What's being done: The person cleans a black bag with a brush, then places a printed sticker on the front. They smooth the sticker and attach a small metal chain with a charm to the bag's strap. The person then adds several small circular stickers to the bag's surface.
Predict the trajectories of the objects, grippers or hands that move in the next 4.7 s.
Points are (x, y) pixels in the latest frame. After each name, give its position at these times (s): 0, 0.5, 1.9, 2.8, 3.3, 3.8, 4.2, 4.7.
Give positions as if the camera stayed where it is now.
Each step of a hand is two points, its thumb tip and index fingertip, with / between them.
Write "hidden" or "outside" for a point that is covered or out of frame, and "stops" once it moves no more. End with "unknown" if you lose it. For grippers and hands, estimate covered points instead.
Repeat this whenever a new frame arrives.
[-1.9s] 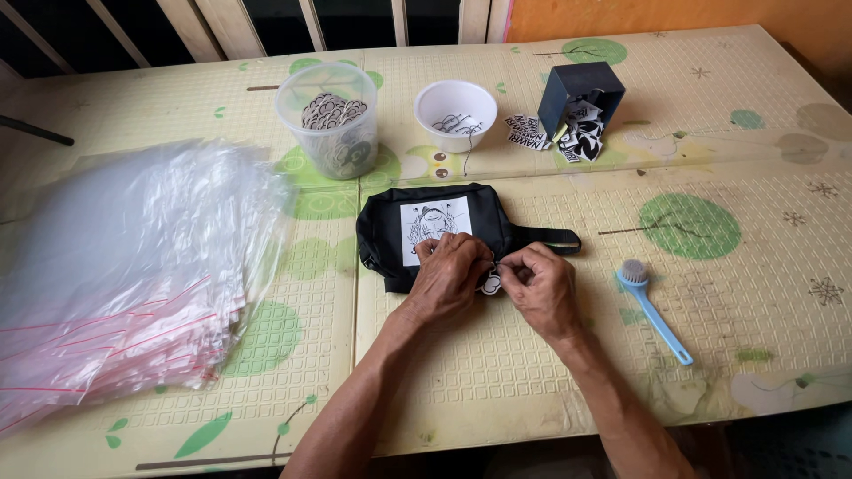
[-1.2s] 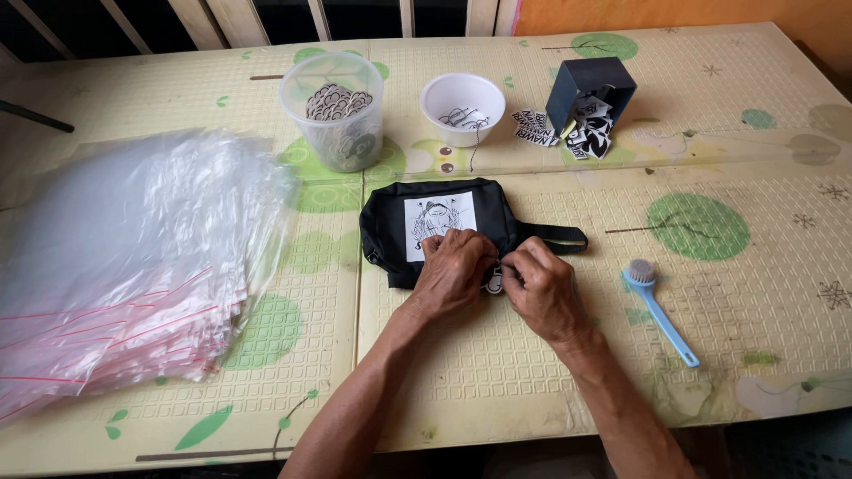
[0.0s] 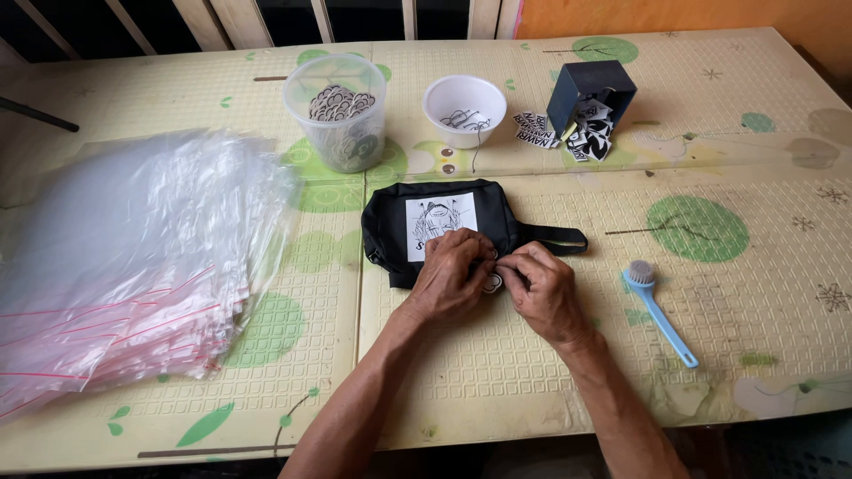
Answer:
skull and crossbones hang tag: (491, 277) (490, 275) hidden (493, 254) stops
right hand: (501, 263)/(499, 266) (510, 270)/(505, 262) (505, 271)/(499, 266) (507, 268)/(507, 262) (512, 268)/(517, 258) (512, 275)/(508, 274) (515, 271)/(500, 271) (508, 273)/(501, 276)

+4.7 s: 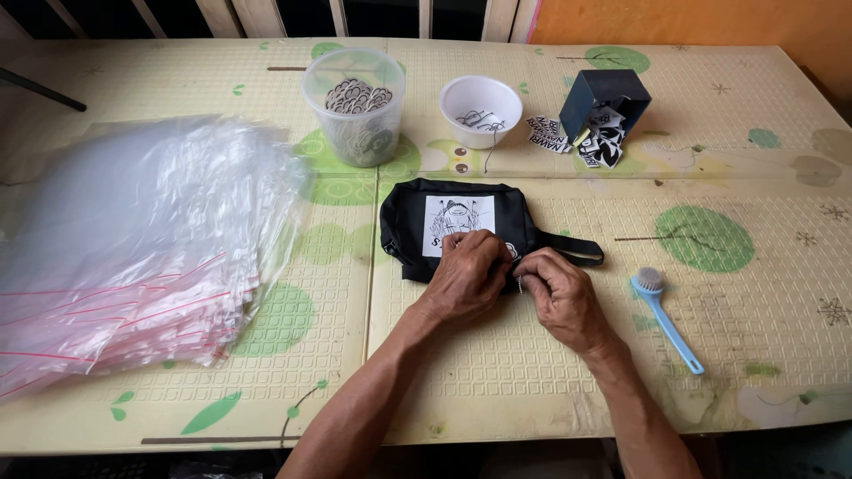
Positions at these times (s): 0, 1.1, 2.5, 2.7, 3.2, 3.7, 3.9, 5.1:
left hand: (506, 272)/(502, 264) (506, 270)/(501, 265) (505, 270)/(502, 266) (506, 268)/(503, 263) (510, 278)/(506, 266) (504, 268)/(508, 249) stops

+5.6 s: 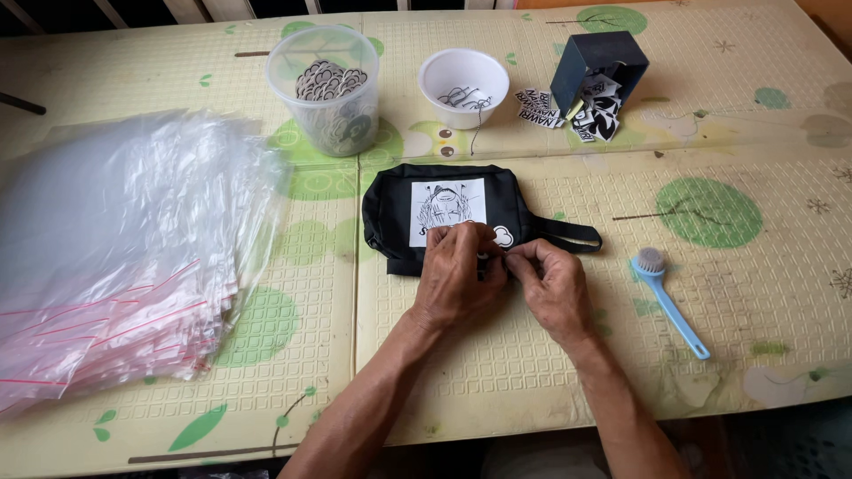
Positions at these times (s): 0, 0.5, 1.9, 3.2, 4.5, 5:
black pouch with white printed label: (446, 218) (446, 218) (444, 217) (445, 216) (445, 252) (445, 249)
skull and crossbones hang tag: (490, 249) (487, 248) (489, 249) (477, 247) (489, 266) (493, 267)
left hand: (494, 258)/(494, 240) (501, 268)/(489, 238) (481, 255)/(479, 235) (463, 237)/(458, 223) (470, 318)/(478, 278) (453, 318)/(469, 269)
right hand: (510, 255)/(504, 257) (516, 251)/(508, 257) (516, 254)/(516, 260) (497, 273)/(500, 248) (488, 307)/(507, 264) (554, 178)/(550, 175)

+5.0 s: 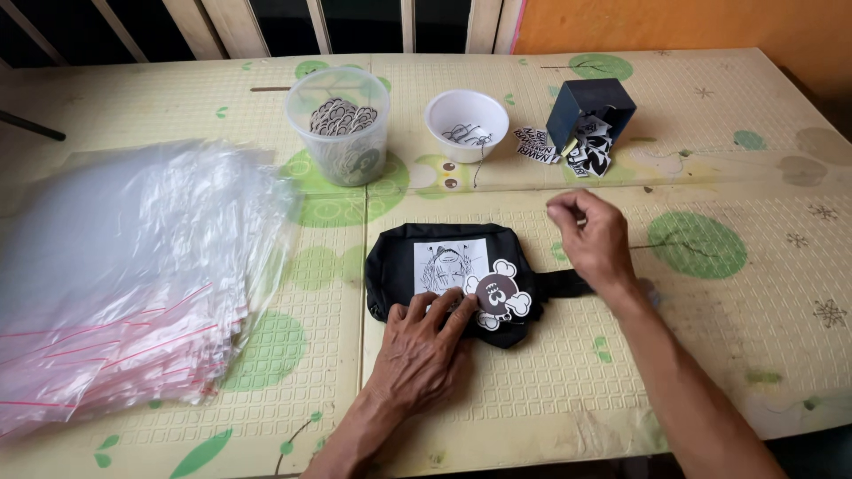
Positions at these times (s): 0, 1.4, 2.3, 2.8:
black and white lettered sticker: hidden (501, 221) (480, 364) (462, 337)
left hand: (458, 344)/(474, 296) (462, 292)/(449, 272) (478, 365)/(476, 341) (443, 338)/(449, 320)
right hand: (551, 212)/(548, 209) (513, 224)/(507, 225) (501, 368)/(500, 354) (481, 338)/(476, 325)

